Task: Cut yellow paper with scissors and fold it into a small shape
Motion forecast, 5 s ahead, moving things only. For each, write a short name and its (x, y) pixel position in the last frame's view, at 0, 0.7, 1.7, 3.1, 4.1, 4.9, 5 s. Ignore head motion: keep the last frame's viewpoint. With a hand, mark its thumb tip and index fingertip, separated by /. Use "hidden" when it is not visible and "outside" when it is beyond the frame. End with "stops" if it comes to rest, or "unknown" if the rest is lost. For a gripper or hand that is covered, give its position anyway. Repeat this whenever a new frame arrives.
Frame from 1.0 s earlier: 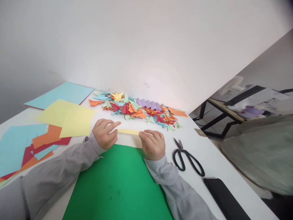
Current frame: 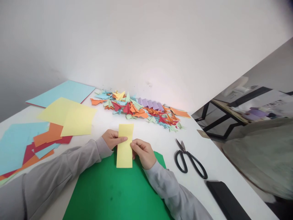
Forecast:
small yellow paper sheet: (125, 146) (118, 133) (119, 133) (126, 143) (129, 144) (131, 149) (131, 150)
left hand: (129, 138)/(128, 141) (122, 127)/(121, 131) (124, 129)/(122, 131) (130, 136)/(127, 130) (122, 136)/(125, 132) (122, 135)/(126, 130) (123, 137)/(125, 136)
right hand: (130, 142)/(131, 148) (128, 147)/(128, 152) (125, 150)/(127, 139) (125, 150)/(128, 149) (135, 140)/(137, 132) (133, 138)/(136, 127) (133, 139)/(137, 127)

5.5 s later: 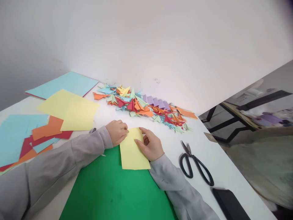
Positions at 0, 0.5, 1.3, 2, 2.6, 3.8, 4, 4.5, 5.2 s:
left hand: (126, 135)/(128, 134) (126, 134)/(128, 131) (126, 134)/(128, 130) (127, 134)/(128, 130) (126, 134)/(128, 130) (127, 133)/(128, 130) (126, 134)/(128, 129) (126, 133)/(131, 130) (130, 140)/(130, 130)
right hand: (137, 140)/(138, 128) (135, 138)/(139, 127) (139, 138)/(133, 135) (136, 140)/(131, 137) stops

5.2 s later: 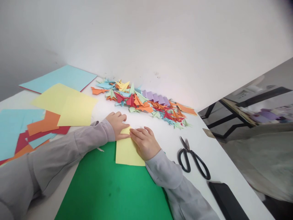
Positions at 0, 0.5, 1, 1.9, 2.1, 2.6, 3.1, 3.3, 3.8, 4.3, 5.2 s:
left hand: (129, 135)/(129, 126) (129, 137)/(130, 129) (125, 136)/(130, 135) (128, 137)/(131, 136) (128, 137)/(130, 135) (129, 137)/(131, 135) (131, 148)/(135, 131) (131, 147)/(134, 129) (130, 145)/(130, 126) (128, 140)/(127, 122) (128, 132)/(123, 119)
right hand: (135, 139)/(128, 134) (137, 139)/(129, 134) (138, 137)/(129, 134) (129, 139)/(131, 127) (128, 139)/(131, 129) (136, 140)/(137, 139) (135, 138)/(134, 133) (135, 138)/(134, 133) (137, 139)/(136, 138) (136, 140)/(137, 138) (135, 134)/(133, 127)

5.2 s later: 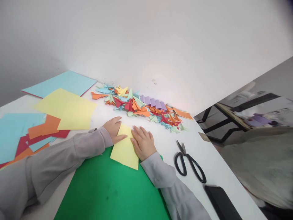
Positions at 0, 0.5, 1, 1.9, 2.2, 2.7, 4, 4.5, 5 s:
left hand: (126, 136)/(121, 123) (122, 133)/(126, 120) (124, 141)/(129, 135) (124, 140)/(127, 138) stops
right hand: (133, 138)/(131, 131) (131, 135)/(129, 129) (130, 134)/(129, 129) (131, 134)/(129, 127) (131, 134)/(128, 128) (131, 134)/(130, 125) unknown

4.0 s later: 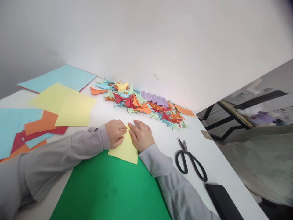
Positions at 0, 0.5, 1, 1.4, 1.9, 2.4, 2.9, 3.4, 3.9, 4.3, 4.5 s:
small yellow paper sheet: (125, 147) (125, 147) (125, 147) (125, 147) (125, 147) (124, 145) (122, 142) (115, 144) (120, 143) (115, 146) (113, 146)

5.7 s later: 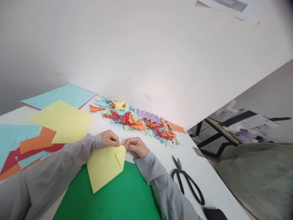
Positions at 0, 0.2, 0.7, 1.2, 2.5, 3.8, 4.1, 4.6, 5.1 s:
small yellow paper sheet: (106, 166) (107, 166) (108, 163) (119, 172) (118, 159) (132, 170) (132, 169) (127, 167) (120, 162)
left hand: (120, 145)/(117, 148) (119, 144)/(117, 147) (120, 140)/(118, 143) (122, 142)/(120, 145) (120, 133)/(118, 135) (117, 143)/(116, 146) (120, 141)/(118, 146) (122, 141)/(118, 144) (122, 135)/(117, 137)
right hand: (125, 147)/(125, 148) (126, 146)/(125, 147) (126, 141)/(126, 144) (123, 148)/(126, 150) (128, 141)/(128, 146) (125, 147)/(127, 150) (126, 145)/(128, 149) (125, 141)/(130, 151) (126, 142)/(132, 153)

